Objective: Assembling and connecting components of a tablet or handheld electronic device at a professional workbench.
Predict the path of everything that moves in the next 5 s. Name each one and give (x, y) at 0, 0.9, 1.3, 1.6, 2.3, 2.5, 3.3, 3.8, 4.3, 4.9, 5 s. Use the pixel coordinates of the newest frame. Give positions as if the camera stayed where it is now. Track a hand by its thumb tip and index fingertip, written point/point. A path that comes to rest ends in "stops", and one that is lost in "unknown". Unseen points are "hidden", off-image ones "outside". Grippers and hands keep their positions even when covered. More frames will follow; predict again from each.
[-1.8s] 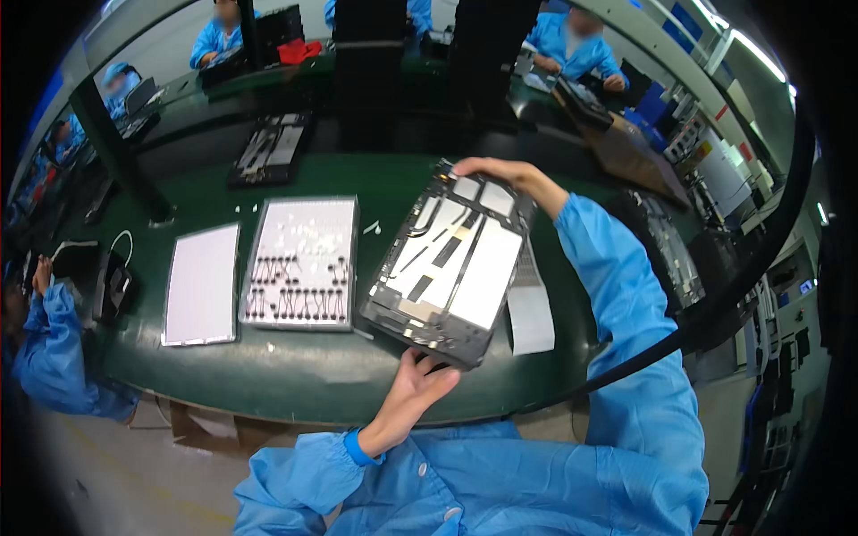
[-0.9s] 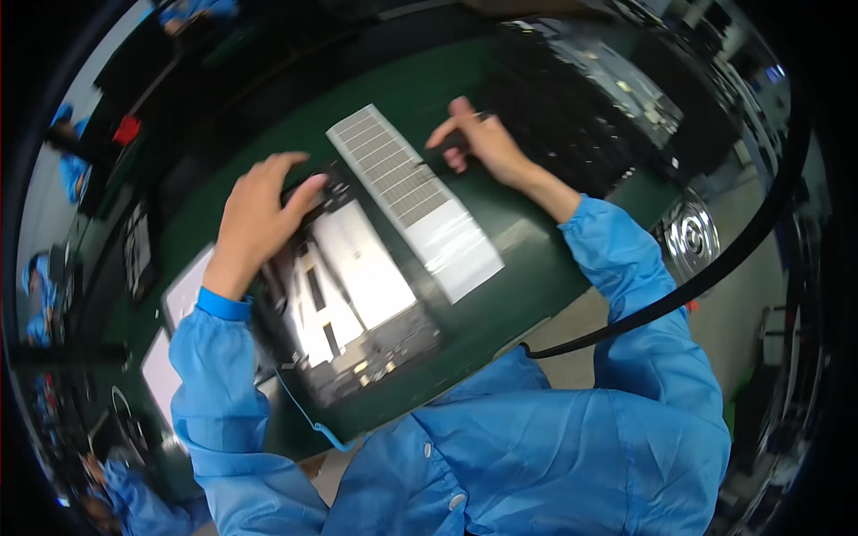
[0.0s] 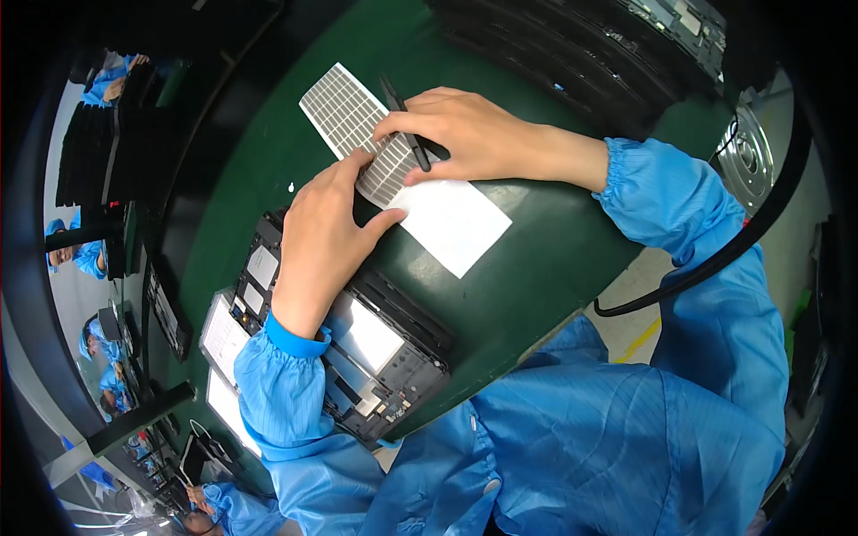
white sheet of grey adhesive strips: (398, 174) (409, 177) (413, 188) stops
black tweezers: (406, 125) (427, 131) (434, 79) (429, 133) (424, 147) (434, 95) (243, 228) (233, 210) (418, 124) (420, 144) (417, 124)
left hand: (396, 209)/(366, 157) (391, 196)/(372, 180) (417, 258)/(421, 209) (442, 255)/(429, 215) (434, 242)/(425, 201) (381, 265)/(376, 220) (270, 309)/(243, 297) (272, 315)/(264, 303) (365, 210)/(374, 186) (373, 214)/(387, 187) (374, 208)/(383, 183)
right hand: (411, 180)/(384, 135) (411, 176)/(393, 140) (418, 74)/(395, 82) (412, 160)/(408, 151) (417, 181)/(409, 171) (424, 97)/(418, 97) (230, 245)/(251, 230) (228, 240)/(232, 227) (405, 131)/(405, 129) (407, 161)/(410, 155) (402, 128)/(407, 132)

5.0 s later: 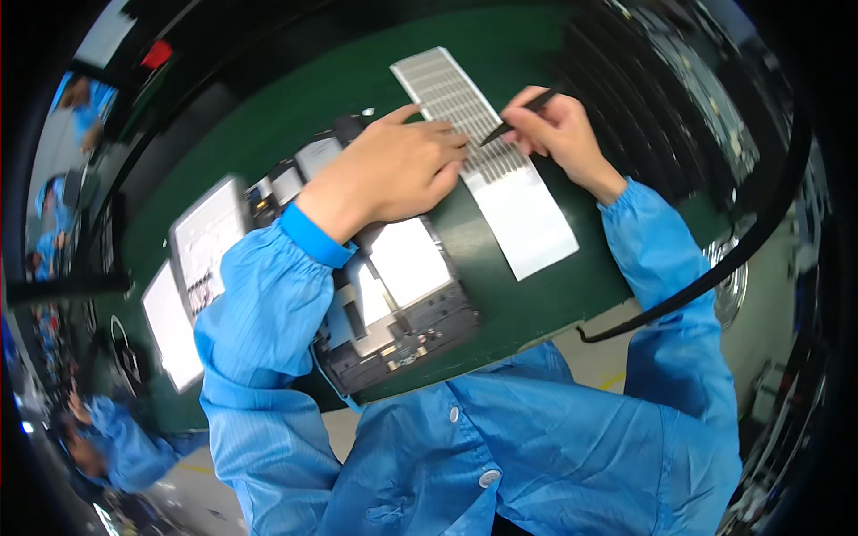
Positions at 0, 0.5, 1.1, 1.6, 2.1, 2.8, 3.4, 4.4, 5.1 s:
black tweezers: (517, 117) (365, 72) (371, 84) hidden hidden (188, 211) (187, 183) (403, 107) (384, 111)
small coin motor with wires: hidden hidden hidden hidden hidden (195, 254) (194, 236) (363, 134) hidden
left hand: (452, 161)/(461, 148) (293, 187)/(296, 166) (335, 181)/(342, 154) (204, 258)/(202, 247) (173, 253)/(172, 243) (206, 262)/(195, 261) (202, 255)/(198, 247) (352, 149)/(345, 146) (349, 157)/(340, 151)
right hand: (507, 113)/(503, 119) (339, 77)/(357, 91) (348, 96)/(363, 105) (267, 179)/(257, 169) (200, 265)/(190, 258) (186, 247)/(182, 229) (181, 227)/(180, 207) (371, 130)/(372, 105) (365, 151)/(358, 112)

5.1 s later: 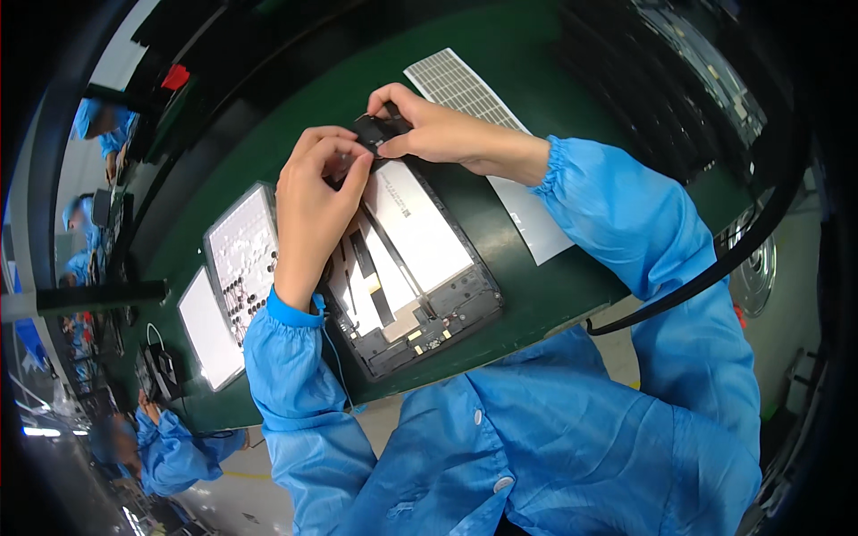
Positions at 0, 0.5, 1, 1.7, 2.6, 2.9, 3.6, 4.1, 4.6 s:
open tablet chassis: (399, 252) (399, 252) (296, 101) (212, 160) stops
black tweezers: (393, 113) (470, 138) (496, 101) (522, 65) (523, 124) (523, 77) (330, 137) (515, 85) (518, 120)
left hand: (364, 158)/(355, 154) (339, 193)/(318, 161) (340, 243)/(294, 212) (402, 256)/(413, 227) (494, 202)/(501, 176) (412, 198)/(407, 165) (330, 221)/(311, 197) (381, 207)/(386, 180) (488, 209)/(500, 187)
right hand: (378, 151)/(369, 116) (447, 179)/(450, 144) (352, 38)/(350, 18) (504, 53)/(497, 72) (511, 132)/(509, 133) (506, 69)/(498, 77) (312, 144)/(330, 144) (503, 84)/(497, 87) (506, 126)/(502, 128)

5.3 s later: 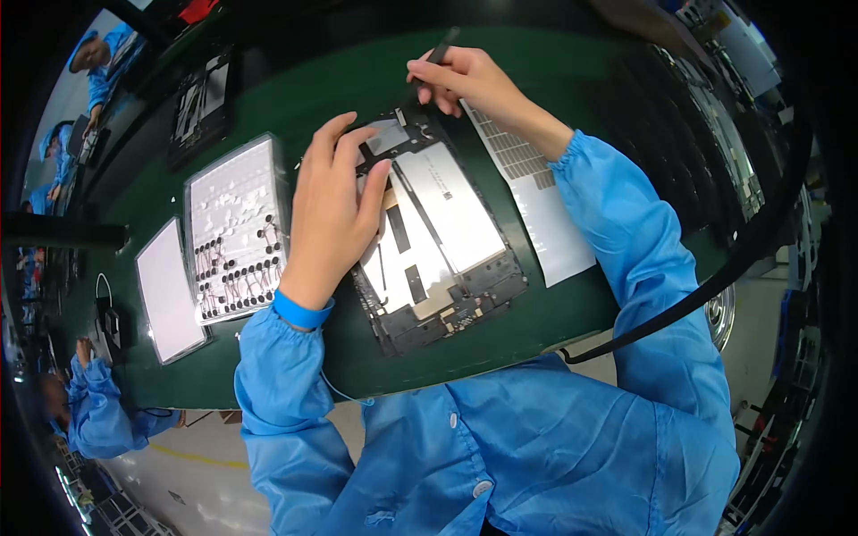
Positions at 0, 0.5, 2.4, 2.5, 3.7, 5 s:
black tweezers: (432, 64) (415, 76) (264, 160) (264, 161) (267, 138) (430, 104)
small coin motor with wires: hidden hidden (248, 194) (248, 194) (254, 182) (408, 126)
left hand: (385, 166)/(372, 134) (394, 170)/(394, 138) (249, 202)/(239, 194) (250, 204)/(241, 196) (253, 199)/(246, 179) (410, 141)/(401, 139)
right hand: (412, 67)/(415, 82) (395, 81)/(401, 94) (245, 183)/(244, 164) (242, 184)/(241, 166) (241, 164)/(244, 142) (404, 122)/(409, 97)

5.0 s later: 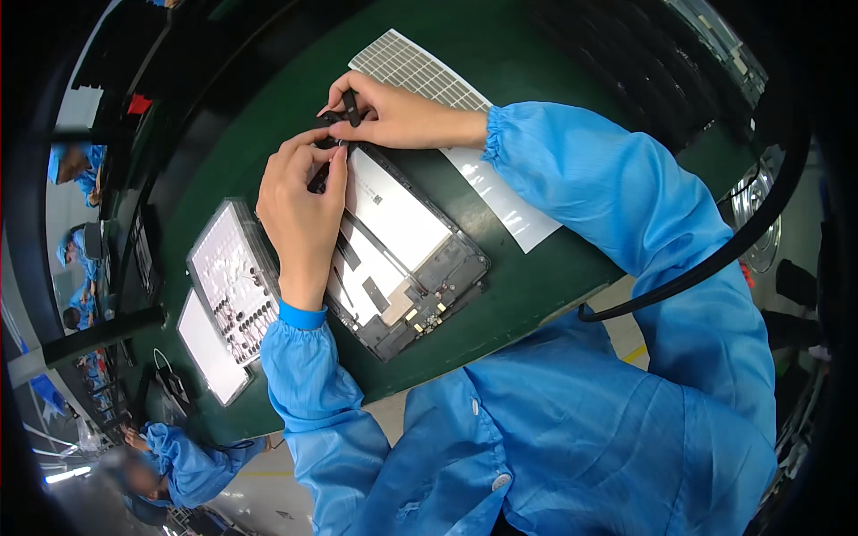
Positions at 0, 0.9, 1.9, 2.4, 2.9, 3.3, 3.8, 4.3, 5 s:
open tablet chassis: (386, 241) (386, 241) (270, 71) (189, 186) stops
open tablet chassis: hidden hidden (370, 241) (370, 241) (370, 241) (370, 241) (394, 267) (395, 275) (410, 263)
black tweezers: (350, 106) (365, 107) (461, 63) (511, 48) (506, 87) (510, 54) (317, 158) (320, 168) (519, 55)
left hand: (339, 155)/(330, 157) (323, 168)/(306, 150) (341, 218)/(293, 192) (459, 224)/(467, 194) (475, 212)/(492, 165) (449, 195)/(451, 139) (313, 256)/(292, 231) (320, 263)/(311, 241) (293, 244)/(292, 202)
right hand: (331, 137)/(331, 109) (355, 131)/(355, 104) (285, 11)/outside (498, 38)/(487, 58) (489, 98)/(487, 101) (508, 44)/(501, 58) (301, 171)/(323, 173) (303, 181)/(327, 183) (504, 52)/(497, 62)

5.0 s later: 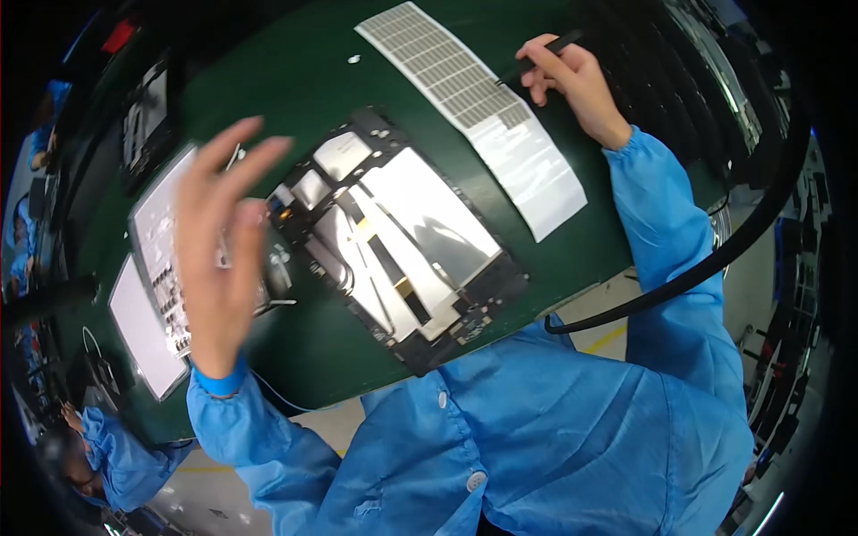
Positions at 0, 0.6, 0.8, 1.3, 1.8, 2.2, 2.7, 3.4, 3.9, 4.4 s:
black tweezers: (539, 58) (513, 83) (512, 83) (384, 56) (359, 81) (361, 83) (362, 57) (183, 193) (197, 186) (192, 191)
left hand: (278, 204)/(286, 151) (469, 209)/(483, 166) (462, 203)/(481, 163) (336, 199)/(312, 151) (355, 202)/(335, 161) (359, 200)/(355, 159) (205, 234)/(194, 211) (172, 248)/(166, 247) (179, 246)/(177, 236) (184, 250)/(177, 249)
right hand: (527, 51)/(513, 60) (501, 83)/(495, 92) (499, 81)/(494, 90) (369, 60)/(377, 76) (334, 91)/(353, 104) (337, 97)/(348, 101) (327, 85)/(315, 85) (199, 239)/(179, 224) (188, 236)/(186, 211) (192, 245)/(185, 218)

